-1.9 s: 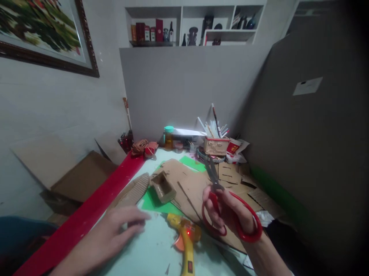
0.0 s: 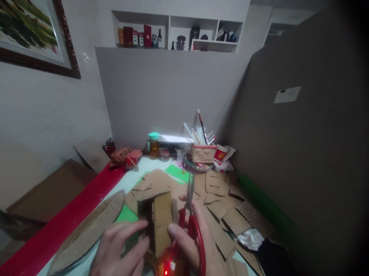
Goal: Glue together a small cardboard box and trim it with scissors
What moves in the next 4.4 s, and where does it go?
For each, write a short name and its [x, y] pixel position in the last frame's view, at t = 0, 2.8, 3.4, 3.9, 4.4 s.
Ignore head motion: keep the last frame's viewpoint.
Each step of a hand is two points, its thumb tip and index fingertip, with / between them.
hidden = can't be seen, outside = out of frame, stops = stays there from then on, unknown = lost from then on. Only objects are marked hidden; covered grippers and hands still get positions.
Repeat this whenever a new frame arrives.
red-handled scissors: [190, 217] [171, 233] stops
small cardboard box: [157, 222] hidden [128, 247] [130, 242] [129, 241]
right hand: [170, 222]/[179, 201] [175, 246]/[169, 233] [178, 240]/[175, 254] [172, 244]/[176, 244] [171, 255]/[173, 244]

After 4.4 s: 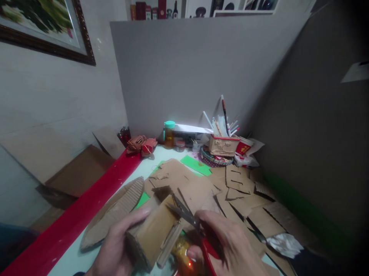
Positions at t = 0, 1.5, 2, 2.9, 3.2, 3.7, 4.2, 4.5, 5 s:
red-handled scissors: [199, 228] [201, 236] [200, 231] [202, 234] [202, 234] [209, 235] [211, 236] [203, 237] [200, 237]
small cardboard box: [155, 231] [150, 225] [156, 240] [158, 246] [159, 246] [154, 240] [153, 236] [156, 246] [159, 252]
left hand: [158, 210]/[158, 210] [146, 206]/[143, 194] [157, 211]/[158, 202] [161, 210]/[167, 194] [158, 221]/[154, 201] [154, 207]/[157, 199] [151, 212]/[150, 199] [157, 225]/[153, 201] [161, 235]/[161, 209]
right hand: [197, 250]/[200, 240] [199, 256]/[201, 250] [195, 249]/[197, 229] [203, 244]/[201, 239] [208, 241]/[207, 249] [209, 234]/[211, 250] [201, 240]/[201, 220] [207, 252]/[199, 235] [208, 251]/[200, 240]

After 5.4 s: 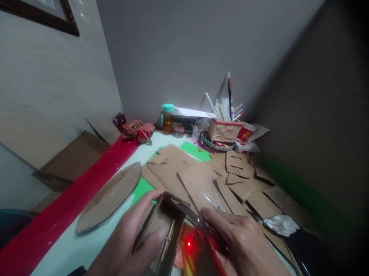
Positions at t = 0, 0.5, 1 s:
small cardboard box: [160, 235] [166, 243] [163, 242]
left hand: [157, 222]/[157, 194] [165, 230]/[179, 201] [166, 232]/[165, 204]

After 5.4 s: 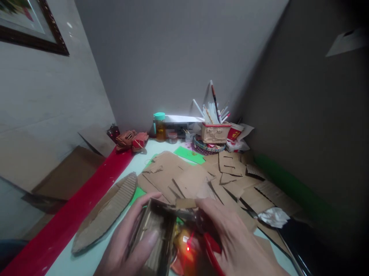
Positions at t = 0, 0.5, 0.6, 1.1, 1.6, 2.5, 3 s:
red-handled scissors: [199, 219] [196, 223] [196, 225] [197, 226] [197, 228] [208, 207] [201, 213]
small cardboard box: hidden hidden hidden [157, 242] [162, 248] [150, 215] [150, 209]
right hand: [200, 231]/[195, 222] [207, 234]/[202, 231] [206, 236]/[208, 238] [214, 244]/[202, 237] [215, 251]/[200, 239] [213, 210]/[210, 212] [215, 218]/[204, 197]

